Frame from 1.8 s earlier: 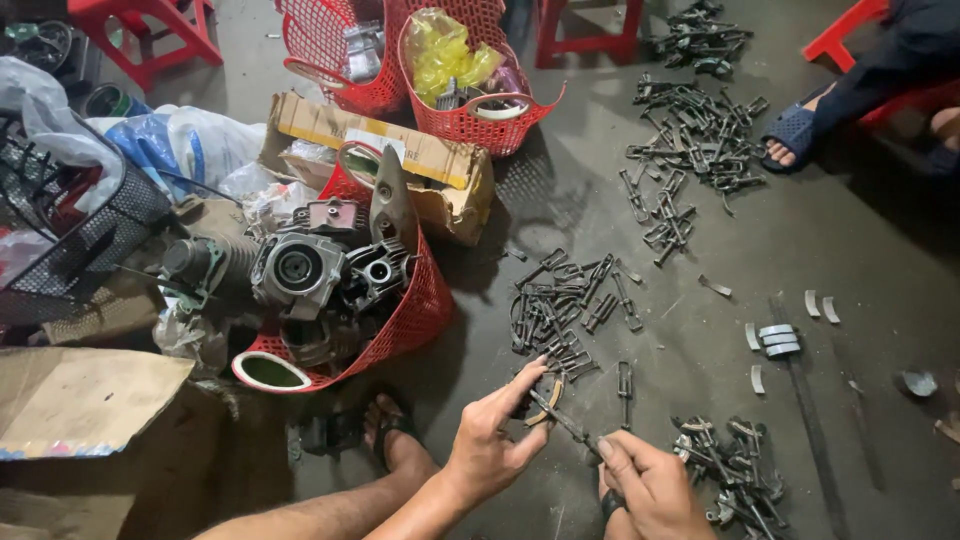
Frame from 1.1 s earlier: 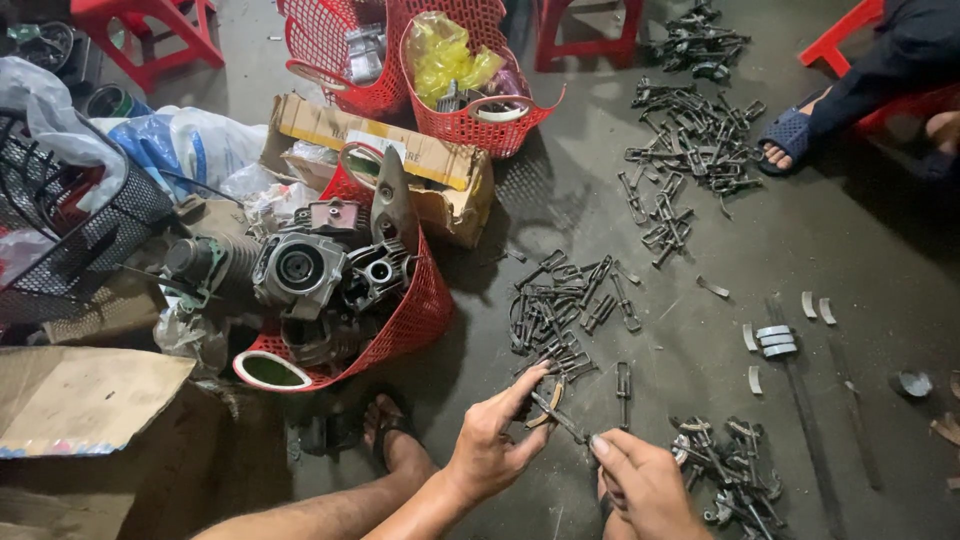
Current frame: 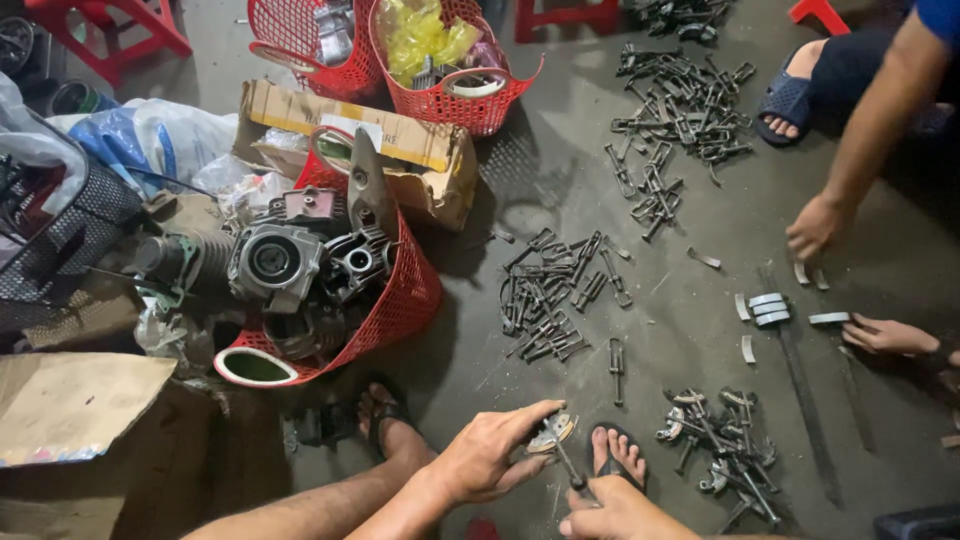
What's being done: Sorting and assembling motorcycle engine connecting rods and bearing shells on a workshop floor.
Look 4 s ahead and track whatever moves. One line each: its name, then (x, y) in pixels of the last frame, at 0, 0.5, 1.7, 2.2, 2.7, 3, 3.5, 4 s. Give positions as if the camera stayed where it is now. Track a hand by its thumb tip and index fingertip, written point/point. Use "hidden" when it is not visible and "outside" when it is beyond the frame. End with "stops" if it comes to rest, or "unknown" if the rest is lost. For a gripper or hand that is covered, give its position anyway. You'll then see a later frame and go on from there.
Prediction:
metal screw clamp with curved shoe: (562, 453) (564, 447) (571, 456) (575, 456) (574, 441) (555, 421) (548, 415) (572, 440)
left hand: (546, 465)/(556, 402) (543, 461)/(561, 403) (544, 456)/(565, 400) (548, 451)/(563, 401) (548, 446)/(554, 401) (531, 427)/(536, 381) (527, 420)/(525, 375) (546, 442)/(550, 386)
right hand: (571, 524)/(580, 488) (577, 518)/(583, 519) (578, 415)/(570, 422) (574, 412)/(573, 425) (583, 409)/(576, 435) (580, 436)/(571, 468) (564, 443)/(581, 425) (571, 417)/(565, 421)

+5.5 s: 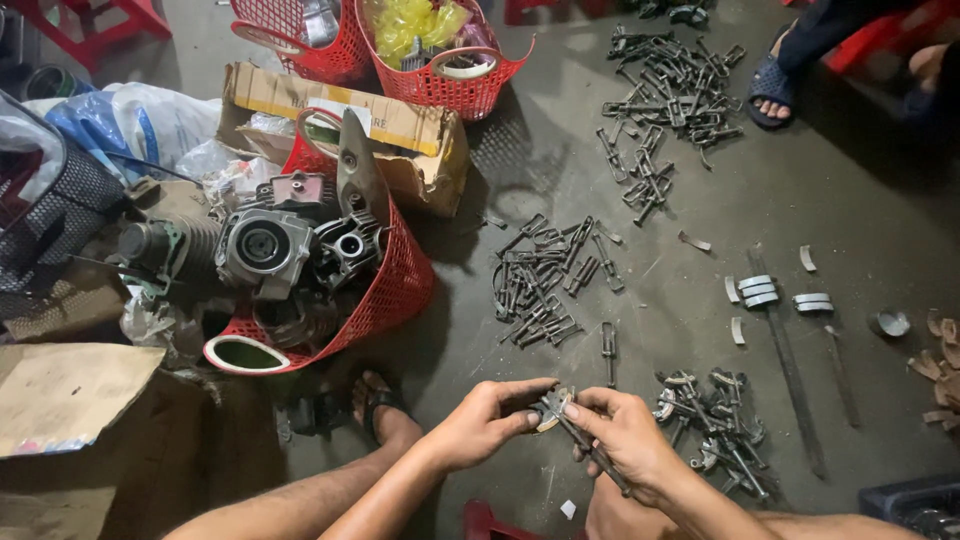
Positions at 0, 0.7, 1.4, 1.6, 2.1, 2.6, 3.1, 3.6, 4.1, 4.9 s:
metal screw clamp with curved shoe: (573, 432) (574, 430) (569, 430) (547, 406) (545, 395) (550, 406) (554, 414) (544, 408) (534, 410) (521, 382)
left hand: (534, 420)/(556, 384) (536, 420)/(555, 383) (543, 427)/(542, 375) (534, 413)/(533, 363) (527, 397)/(518, 350) (528, 409)/(532, 359) (530, 426)/(537, 374) (540, 439)/(520, 332) (520, 408)/(534, 347) (508, 384)/(502, 341)
right hand: (568, 406)/(561, 412) (567, 407)/(563, 410) (559, 406)/(554, 408) (561, 415)/(556, 410) (581, 417)/(581, 418) (562, 445)/(571, 419) (556, 462)/(565, 439) (581, 439)/(583, 412) (555, 436)/(562, 441) (599, 353)/(621, 342)

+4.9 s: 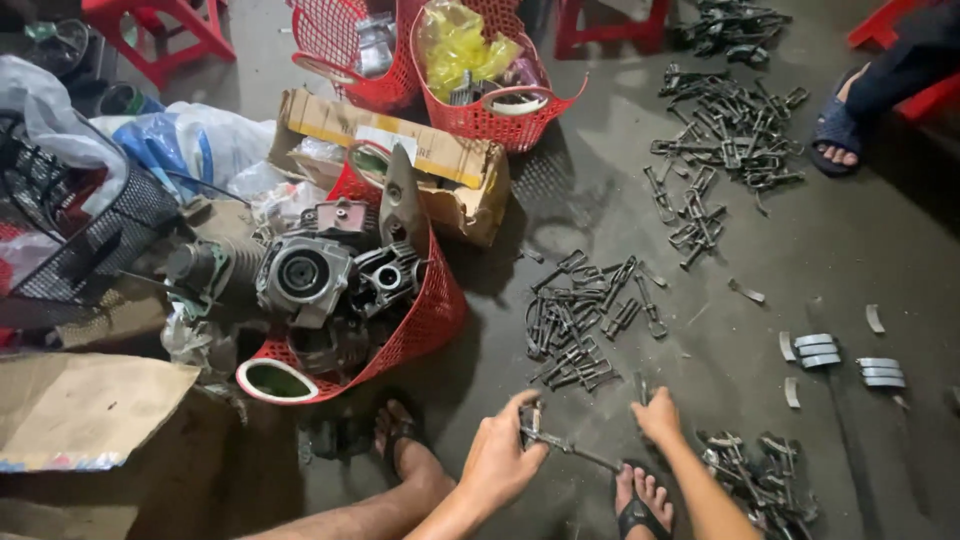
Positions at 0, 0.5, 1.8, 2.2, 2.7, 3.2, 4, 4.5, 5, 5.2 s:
metal screw clamp with curved shoe: (557, 442) (552, 433) (584, 490) (586, 486) (576, 467) (564, 454) (627, 422) (758, 490) (755, 459) (755, 459)
dark metal loop clamp with bolt: (643, 393) (660, 416) (614, 480) (613, 472) (626, 461) (621, 450) (681, 431) (804, 536) (670, 416) (671, 414)
left hand: (542, 444)/(537, 396) (533, 418)/(526, 382) (549, 483)/(569, 473) (552, 482)/(575, 467) (553, 463)/(557, 431) (540, 447)/(549, 414) (540, 390)/(553, 386) (542, 364)/(541, 345) (566, 306)/(568, 301) (573, 297)/(572, 286)
right hand: (633, 401)/(657, 390) (628, 428)/(642, 400) (586, 462)/(612, 453) (593, 451)/(614, 452) (605, 437)/(620, 446) (609, 422)/(616, 432) (657, 444)/(661, 444) (786, 531)/(786, 531) (652, 420)/(674, 409) (737, 401)/(749, 392)

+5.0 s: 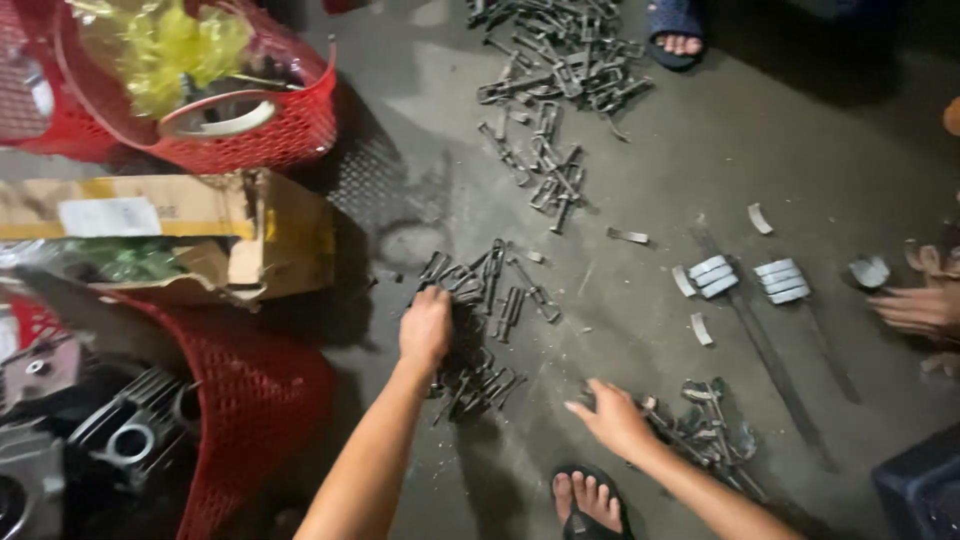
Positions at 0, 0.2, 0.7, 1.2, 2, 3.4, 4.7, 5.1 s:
dark metal screw clamp: hidden (432, 306) (509, 375) (527, 351) (547, 338) stops
curved silver shell with tan lining: (718, 285) (718, 285) (718, 285) (733, 292) (585, 341) (581, 350) (580, 343) (574, 338)
small grey metal spacer: (535, 256) (535, 256) (535, 256) (535, 256) (535, 256) (535, 256) hidden (567, 269)
left hand: (442, 312)/(443, 306) (436, 310)/(432, 297) (504, 376)/(501, 366) (524, 348)/(520, 346) (555, 339)/(548, 337) stops
right hand: (571, 405)/(591, 382) (647, 358)/(656, 343) (745, 295)/(750, 274) (753, 301)/(755, 286) (599, 352)/(604, 340) (589, 359)/(585, 367) (540, 263)/(538, 257) (571, 278)/(585, 271)

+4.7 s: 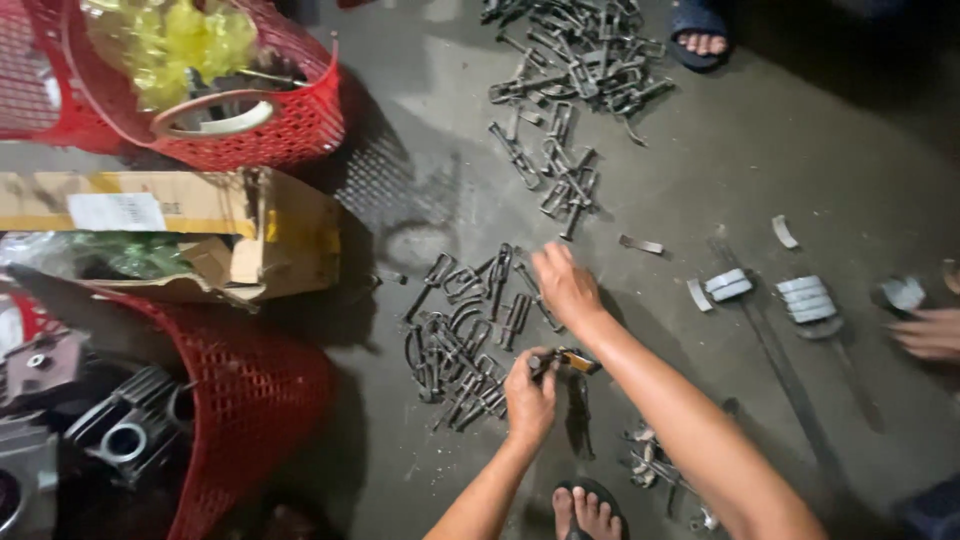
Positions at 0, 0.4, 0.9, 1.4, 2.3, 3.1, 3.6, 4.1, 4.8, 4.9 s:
dark metal screw clamp: (546, 361) (544, 358) (558, 358) (559, 359) (574, 363) (585, 408) outside outside outside outside
curved silver shell with tan lining: (578, 361) (574, 357) (586, 365) (583, 367) hidden (560, 379) outside outside outside outside
small grey metal spacer: hidden (570, 279) (583, 363) (580, 366) hidden hidden hidden hidden hidden hidden
left hand: (552, 361)/(543, 354) (550, 359)/(541, 350) (552, 365)/(548, 348) (555, 364)/(552, 350) (577, 373)/(534, 321) (564, 393)/(551, 357) outside outside outside outside
right hand: (542, 273)/(539, 267) (574, 289)/(589, 282) (600, 381)/(605, 364) (590, 380)/(596, 364) (583, 373)/(588, 356) (613, 424)/(618, 415) outside outside outside outside

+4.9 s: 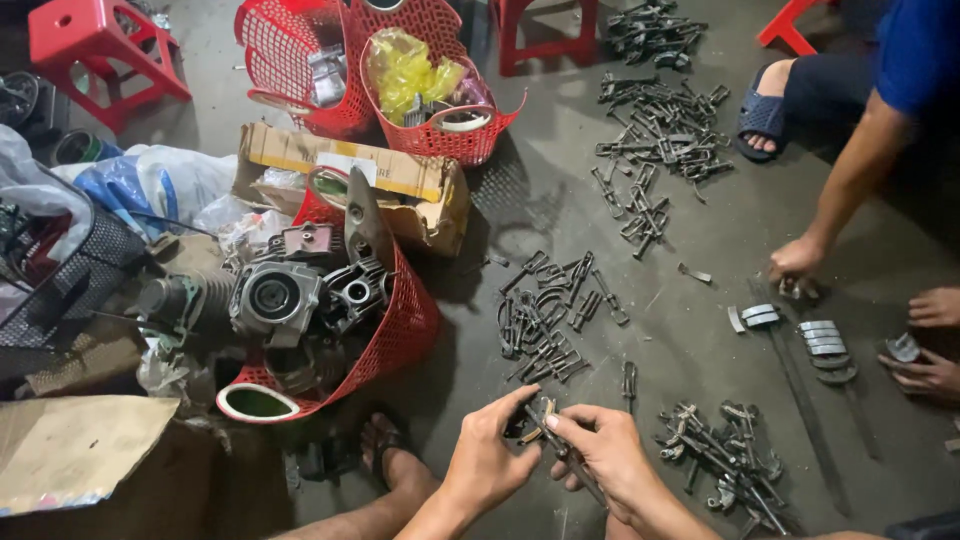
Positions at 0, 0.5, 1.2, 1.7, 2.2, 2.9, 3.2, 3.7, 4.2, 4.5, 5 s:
dark metal screw clamp: (566, 449) (566, 447) (548, 425) (544, 409) (546, 408) (543, 406) (541, 402) (544, 400) (543, 409) (544, 411) (544, 421)
curved silver shell with tan lining: (540, 422) (540, 419) (529, 400) (520, 387) (518, 383) (515, 382) (513, 379) (515, 378) (516, 385) (517, 387) (524, 400)
left hand: (535, 444)/(533, 385) (530, 440)/(534, 384) (521, 423)/(518, 368) (517, 408)/(512, 358) (515, 407)/(511, 358) (513, 404)/(507, 359) (514, 401)/(504, 356) (516, 403)/(502, 355) (517, 413)/(504, 361) (516, 412)/(503, 361) (521, 426)/(513, 369)
right hand: (555, 418)/(547, 426) (556, 417)/(545, 425) (551, 459)/(553, 415) (561, 433)/(576, 419) (559, 433)/(569, 403) (568, 419)/(574, 414) (562, 423)/(570, 411) (565, 414)/(568, 420) (561, 423)/(561, 444) (564, 422)/(566, 442) (555, 439)/(564, 425)

